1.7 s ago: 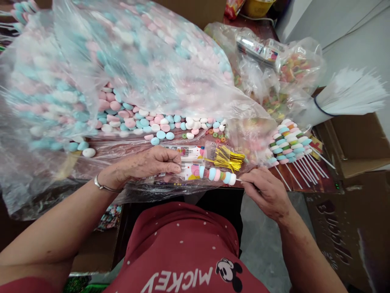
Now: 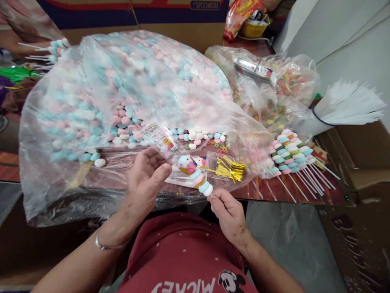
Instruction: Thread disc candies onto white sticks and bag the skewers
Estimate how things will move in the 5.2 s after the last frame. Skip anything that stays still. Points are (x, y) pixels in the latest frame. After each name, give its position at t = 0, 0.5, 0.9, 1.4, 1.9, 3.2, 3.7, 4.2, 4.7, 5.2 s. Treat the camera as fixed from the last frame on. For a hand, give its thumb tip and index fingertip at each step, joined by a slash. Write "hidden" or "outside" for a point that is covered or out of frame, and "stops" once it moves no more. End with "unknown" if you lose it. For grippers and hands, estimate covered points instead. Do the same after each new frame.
candy skewer with white end disc: (197, 176) (187, 175) (188, 169) (184, 170) (185, 168) (191, 164) (186, 169) (182, 163) stops
clear printed candy sleeve: (172, 151) (171, 151) (170, 149) (172, 151) (168, 151) (183, 149) (180, 156) (175, 154) (174, 160) (177, 160)
left hand: (168, 162)/(164, 152) (184, 138)/(186, 145) (187, 140)/(184, 149) (179, 133)/(188, 145) (179, 133)/(178, 145) (191, 143)/(195, 153) (192, 139)/(188, 149) (174, 130)/(181, 139) (170, 130)/(167, 141) (181, 133)/(179, 148)
right hand: (211, 196)/(209, 206) (203, 199)/(198, 204) (207, 192)/(202, 189) (198, 193)/(197, 202) (201, 191)/(196, 193) (204, 188)/(199, 186) (199, 191)/(195, 198) (199, 185)/(196, 193) (200, 188)/(195, 191) (199, 185)/(194, 189)

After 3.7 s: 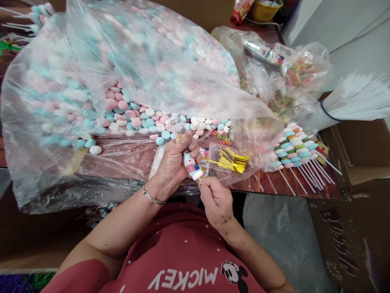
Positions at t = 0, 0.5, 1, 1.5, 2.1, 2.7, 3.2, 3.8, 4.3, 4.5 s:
candy skewer with white end disc: (189, 159) (185, 153) (182, 156) (183, 154) (181, 149) (183, 144) (186, 136) (210, 143) (189, 151) (173, 173)
clear printed candy sleeve: (183, 145) (178, 142) (176, 150) (180, 149) (180, 147) (182, 143) (186, 136) (210, 143) (189, 151) (173, 173)
left hand: (197, 127)/(192, 138) (178, 116)/(185, 127) (173, 117)/(169, 129) (184, 121)/(182, 137) (190, 129)/(189, 144) (202, 134)/(192, 145) (212, 151)/(214, 162) (212, 166)/(209, 171) (209, 208)/(213, 215) (198, 187)/(209, 171)
right hand: (202, 182)/(197, 189) (202, 176)/(199, 184) (203, 179)/(197, 182) (201, 176)/(196, 180) (198, 174)/(195, 180) (201, 177)/(196, 184) (201, 175)/(195, 181) (205, 162)/(204, 166) (199, 167)/(199, 175) (191, 184)/(190, 190)

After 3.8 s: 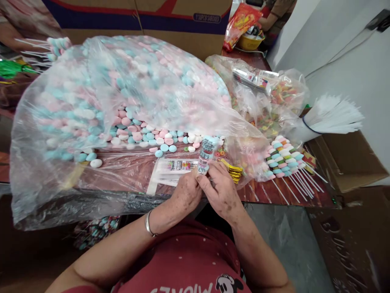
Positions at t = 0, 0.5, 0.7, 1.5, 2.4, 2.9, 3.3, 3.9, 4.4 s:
candy skewer with white end disc: (205, 155) (186, 163) (171, 185) (172, 206) (184, 190) (186, 187) (187, 190) (201, 197) (202, 187)
clear printed candy sleeve: (205, 155) (186, 163) (171, 185) (172, 206) (184, 190) (186, 187) (187, 190) (201, 197) (202, 187)
gold twist tie: hidden hidden hidden hidden hidden hidden hidden (222, 177) (210, 178)
left hand: (208, 178)/(205, 182) (206, 218)/(209, 225) (194, 198)/(205, 182) (196, 196)/(186, 210) (194, 183)/(190, 193) (193, 179)/(189, 186) (195, 181)/(191, 189) (209, 186)/(207, 194) (211, 180)/(204, 181)
right hand: (201, 174)/(200, 177) (196, 178)/(196, 186) (188, 195)/(187, 201) (202, 190)/(194, 182) (230, 179)/(229, 182) (243, 174)/(239, 177) (239, 172)/(235, 175) (230, 170)/(224, 173) (210, 181)/(208, 190)

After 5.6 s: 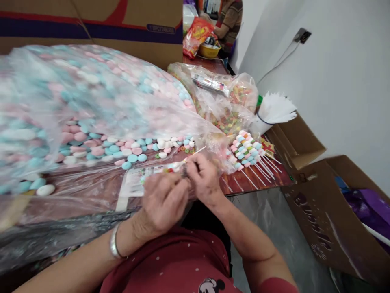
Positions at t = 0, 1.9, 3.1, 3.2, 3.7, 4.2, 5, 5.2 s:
candy skewer with pink end discs: hidden hidden hidden hidden hidden hidden (224, 170) (198, 180)
clear printed candy sleeve: hidden (141, 173) (145, 193) (147, 192) (151, 188) (158, 196) (151, 197) (149, 198)
right hand: (187, 163)/(184, 169) (153, 167)/(153, 170) (166, 176)/(169, 182) (166, 177)/(171, 184) (172, 175)/(174, 182) (224, 167)/(219, 162) (249, 180)/(243, 172) (224, 183)/(215, 179)

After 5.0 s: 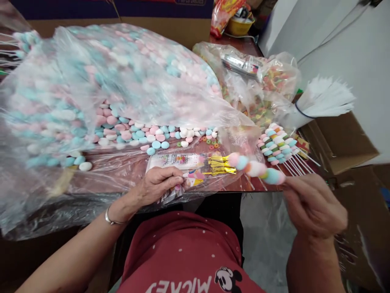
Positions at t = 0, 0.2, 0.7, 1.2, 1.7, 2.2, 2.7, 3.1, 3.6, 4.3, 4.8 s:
candy skewer with pink end discs: (257, 169) (226, 176) (218, 183) (214, 182) (205, 183) (198, 188) (198, 177) (193, 172) (177, 176) (183, 166) (177, 164)
clear printed candy sleeve: (177, 186) (176, 187) (173, 190) (172, 189) (174, 187) (171, 189) (166, 161) (165, 146) (163, 153) (176, 154) (169, 154)
left hand: (185, 179)/(184, 186) (184, 181)/(181, 190) (183, 184)/(179, 193) (182, 183)/(178, 190) (183, 181)/(181, 187) (194, 198)/(205, 189) (201, 180)/(215, 172) (151, 177)/(153, 166) (173, 138)/(172, 146) (184, 151)/(189, 154) (175, 132)/(171, 141)
right hand: (287, 185)/(285, 175) (256, 183)/(249, 179) (250, 182)/(241, 181) (244, 180)/(236, 179) (235, 183)/(231, 187) (224, 186)/(225, 192) (213, 193)/(210, 201) (210, 190)/(205, 197) (190, 199)/(189, 207) (194, 185)/(190, 193) (197, 186)/(192, 190)

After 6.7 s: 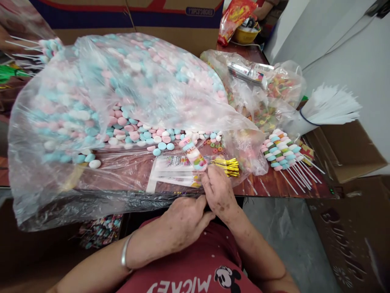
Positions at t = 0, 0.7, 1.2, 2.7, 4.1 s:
candy skewer with pink end discs: (194, 154) (162, 213) (170, 218) (184, 193) (195, 191)
clear printed candy sleeve: (194, 154) (162, 213) (170, 218) (184, 193) (195, 191)
left hand: (209, 205)/(211, 207) (186, 203)/(187, 206) (196, 202)/(184, 218) (196, 180)/(189, 188) (206, 174)/(201, 177)
right hand: (200, 174)/(198, 182) (187, 201)/(190, 206) (197, 204)/(189, 197) (242, 160)/(239, 164) (211, 178)/(208, 185)

